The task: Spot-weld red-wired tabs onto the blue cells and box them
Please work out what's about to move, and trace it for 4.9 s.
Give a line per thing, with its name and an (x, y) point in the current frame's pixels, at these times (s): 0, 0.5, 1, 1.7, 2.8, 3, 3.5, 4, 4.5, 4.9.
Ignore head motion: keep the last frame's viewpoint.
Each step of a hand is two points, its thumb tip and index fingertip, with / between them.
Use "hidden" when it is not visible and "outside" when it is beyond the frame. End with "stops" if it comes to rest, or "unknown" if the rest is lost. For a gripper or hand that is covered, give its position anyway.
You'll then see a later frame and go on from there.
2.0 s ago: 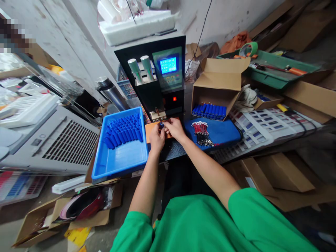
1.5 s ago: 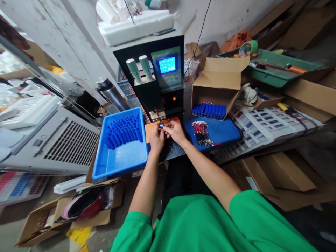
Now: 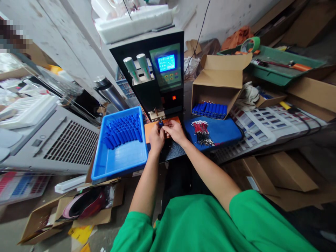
blue cylindrical cell: (161, 125) (161, 125) (166, 124) (203, 105) hidden hidden hidden hidden hidden hidden
red wire with metal tab: hidden hidden hidden hidden hidden hidden hidden hidden (203, 112) (180, 128)
left hand: (162, 127)/(162, 122) (162, 126)/(162, 123) (164, 128)/(162, 124) (167, 129)/(166, 128) (167, 130)/(167, 129) (167, 130)/(167, 129) (167, 130)/(167, 128) (167, 129)/(167, 128) (171, 130)/(170, 127) (173, 134)/(173, 136)
right hand: (161, 126)/(165, 125) (162, 126)/(165, 125) (162, 126)/(165, 126) (200, 104)/(199, 99) (199, 106)/(198, 105) (200, 105)/(198, 101) (202, 116)/(199, 119) (200, 116)/(202, 119) (203, 104)/(205, 110) (179, 122)/(181, 125)

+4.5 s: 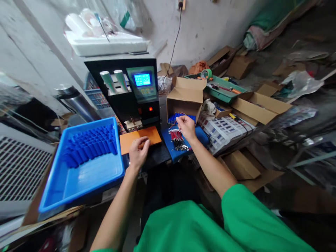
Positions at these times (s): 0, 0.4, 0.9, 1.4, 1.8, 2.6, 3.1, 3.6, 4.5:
blue cylindrical cell: hidden hidden hidden hidden hidden (115, 137) (118, 140) (137, 139) (138, 136)
red wire with metal tab: (177, 122) (158, 137) (141, 152) (151, 150) (153, 151) (155, 151) (155, 150) (151, 138) (142, 132)
left hand: (149, 140)/(148, 138) (152, 144)/(152, 146) (136, 150)/(139, 154) (119, 153)/(113, 154) (122, 150)/(115, 157) (125, 136)/(120, 137) (126, 138)/(123, 138) (142, 140)/(141, 137) (142, 137)/(142, 133)
right hand: (176, 116)/(178, 121) (156, 132)/(159, 135) (144, 148)/(145, 150) (150, 148)/(152, 151) (152, 149)/(153, 152) (154, 148)/(156, 152) (154, 147)/(155, 151) (149, 133)/(152, 137) (140, 130)/(142, 133)

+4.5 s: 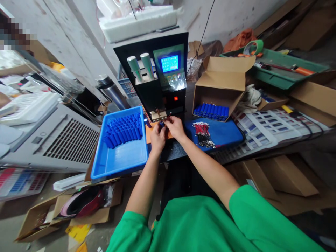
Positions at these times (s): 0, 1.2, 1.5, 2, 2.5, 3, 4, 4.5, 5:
red wire with metal tab: (165, 121) (165, 121) (165, 123) (167, 125) (170, 125) (166, 133) (169, 123) stops
left hand: (165, 126)/(165, 122) (165, 126)/(165, 122) (165, 126)/(166, 122) (167, 126)/(164, 121) (168, 136)/(167, 138) (165, 134)/(166, 136) (165, 126)/(163, 122) (166, 127)/(165, 128) (164, 127)/(165, 126)
right hand: (163, 119)/(165, 122) (162, 119)/(164, 122) (165, 123)/(168, 125) (165, 122)/(172, 128) (168, 122)/(172, 127) (165, 132)/(167, 132) (169, 121)/(174, 126) (168, 120)/(173, 125) (167, 119)/(170, 123)

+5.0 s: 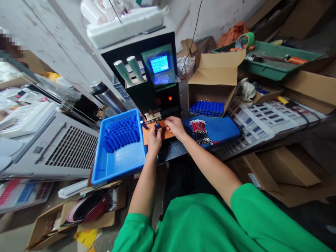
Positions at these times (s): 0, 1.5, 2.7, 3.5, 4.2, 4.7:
blue cylindrical cell: (158, 126) (157, 127) (163, 130) (193, 106) (195, 104) hidden
left hand: (161, 128)/(161, 127) (160, 129)/(162, 127) (163, 132)/(162, 128) (191, 107)/(194, 100) (193, 106)/(196, 97) (173, 146)/(173, 142)
right hand: (163, 120)/(166, 123) (158, 122)/(160, 123) (201, 116)/(201, 119) (219, 122)/(217, 123) (219, 122)/(217, 123) (203, 118)/(201, 120)

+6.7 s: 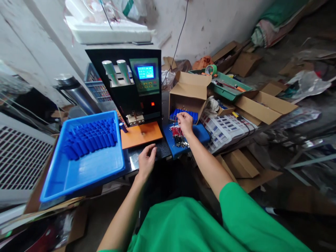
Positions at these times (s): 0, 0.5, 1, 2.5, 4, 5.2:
blue cylindrical cell: (123, 128) (123, 128) (123, 128) (123, 128) (133, 132) (139, 132)
red wire with metal tab: (177, 120) (171, 128) (171, 132) (155, 139) (158, 142) (143, 128)
left hand: (156, 147)/(155, 145) (171, 131)/(171, 127) (172, 135)/(170, 131) (153, 143)/(154, 143) (139, 131)/(139, 131) (144, 132)/(143, 129)
right hand: (178, 113)/(178, 117) (173, 121)/(173, 124) (171, 127)/(172, 130) (158, 131)/(159, 133) (157, 139)/(160, 141) (142, 127)/(142, 129)

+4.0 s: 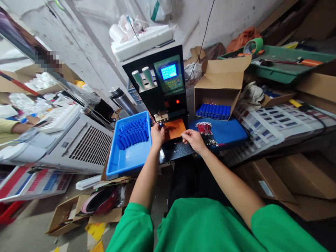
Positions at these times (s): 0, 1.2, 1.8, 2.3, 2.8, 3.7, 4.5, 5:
blue cylindrical cell: (160, 127) (165, 126) (164, 127) (164, 127) stops
red wire with metal tab: (182, 137) (168, 122) (167, 123) (167, 123) (167, 123) (172, 126) (170, 131) (172, 127)
left hand: (165, 126)/(165, 126) (169, 126)/(169, 123) (168, 127)/(168, 123) (168, 127)/(168, 123) (169, 127)/(168, 123) (169, 138)/(167, 137) (169, 131)/(170, 132) (172, 134)/(171, 126)
right hand: (180, 133)/(183, 135) (167, 121)/(168, 123) (167, 121)/(168, 124) (166, 121)/(167, 123) (168, 122)/(170, 124) (171, 123)/(176, 128) (169, 129)/(172, 130) (173, 125)/(175, 127)

